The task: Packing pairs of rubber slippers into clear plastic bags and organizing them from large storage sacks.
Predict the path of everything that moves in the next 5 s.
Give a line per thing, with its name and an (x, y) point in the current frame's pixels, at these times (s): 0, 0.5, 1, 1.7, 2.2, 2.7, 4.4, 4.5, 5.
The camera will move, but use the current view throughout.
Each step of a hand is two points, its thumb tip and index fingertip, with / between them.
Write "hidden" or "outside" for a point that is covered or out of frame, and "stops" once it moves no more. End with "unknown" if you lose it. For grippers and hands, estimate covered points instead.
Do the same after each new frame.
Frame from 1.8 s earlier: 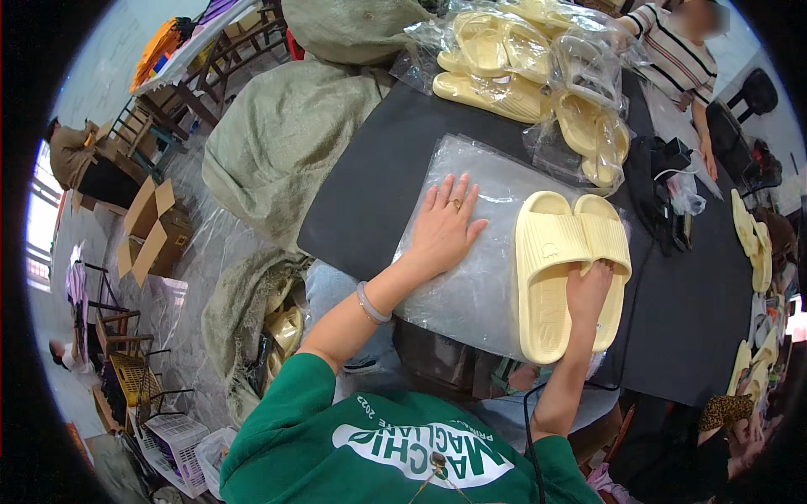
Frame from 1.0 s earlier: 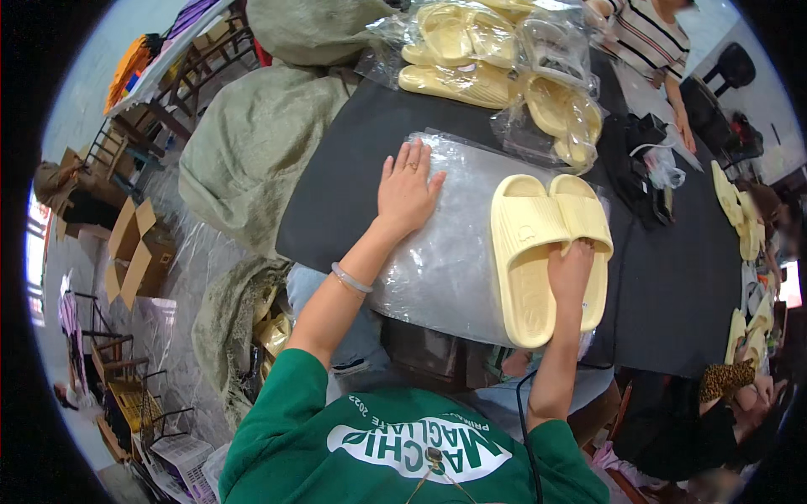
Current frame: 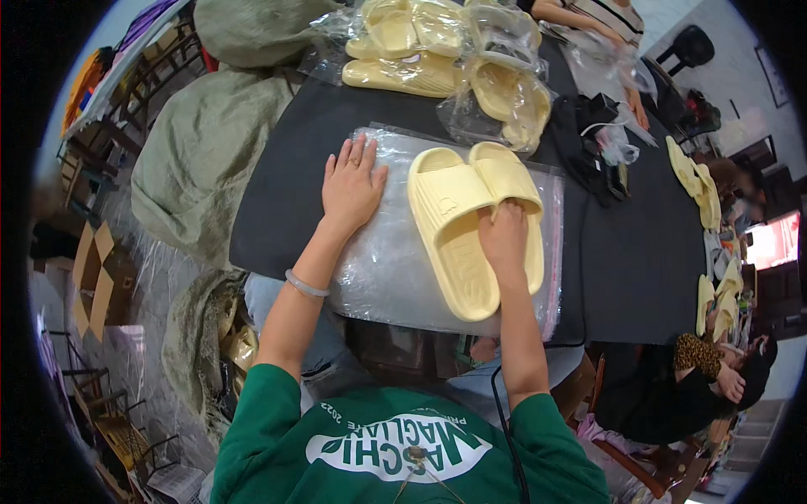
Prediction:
left hand: (382, 169)/(370, 142) (384, 166)/(364, 130) (456, 232)/(460, 184) (443, 222)/(446, 195) (433, 209)/(424, 168) (443, 215)/(434, 181) (431, 214)/(431, 191) stops
right hand: (480, 212)/(493, 202) (479, 215)/(495, 199) (478, 210)/(495, 191) (403, 223)/(421, 180) (410, 191)/(429, 153) (402, 152)/(406, 144) (379, 162)/(386, 161) stops

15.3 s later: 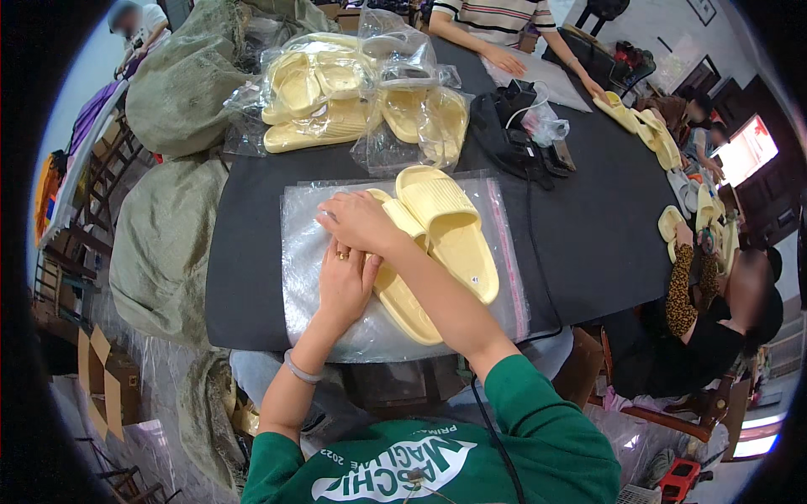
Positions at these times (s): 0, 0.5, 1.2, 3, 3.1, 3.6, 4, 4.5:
left hand: (378, 257)/(368, 233) (379, 258)/(368, 233) (378, 258)/(368, 233) (312, 222)/(331, 239) (315, 223)/(333, 241) (314, 225)/(335, 238) (324, 226)/(339, 231) (329, 231)/(309, 208)

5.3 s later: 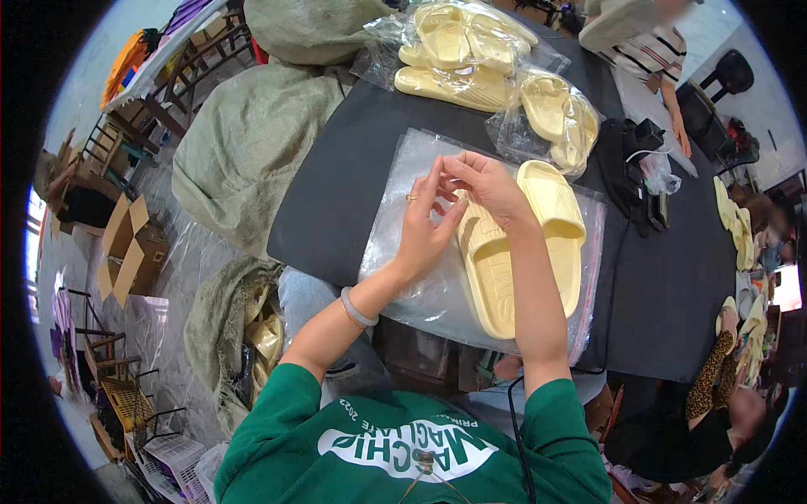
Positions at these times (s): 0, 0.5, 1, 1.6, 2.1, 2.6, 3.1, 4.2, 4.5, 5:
left hand: (462, 206)/(440, 155) (458, 203)/(447, 161) (460, 206)/(447, 161) (461, 204)/(445, 158) (461, 206)/(438, 158) (462, 206)/(438, 156) (463, 209)/(448, 161) (468, 221)/(471, 192) (473, 223)/(470, 204) (482, 226)/(467, 187)
right hand: (449, 160)/(442, 168) (449, 161)/(442, 168) (450, 159)/(441, 168) (449, 158)/(434, 171) (444, 161)/(434, 176) (444, 162)/(432, 174) (454, 153)/(436, 166) (455, 154)/(438, 167) (447, 154)/(433, 164) (553, 202)/(549, 191)

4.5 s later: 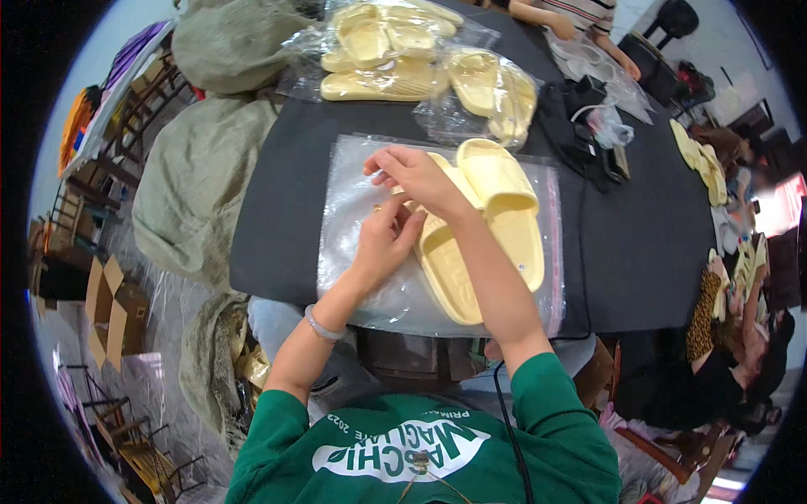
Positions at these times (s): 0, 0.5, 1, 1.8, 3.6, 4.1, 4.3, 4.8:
pair of pale yellow rubber slippers: (475, 227) (475, 227) (478, 226) (515, 225) (683, 228) (669, 243) stops
left hand: (420, 217)/(415, 198) (430, 218)/(409, 181) (432, 221)/(413, 183) (376, 207)/(360, 177) unknown
right hand: (381, 153)/(371, 166) (494, 179)/(489, 168) (471, 229)/(489, 204) (521, 211)/(539, 205) (692, 217)/(695, 212) (502, 152)/(497, 144) (419, 144)/(412, 138) (443, 160)/(439, 152)

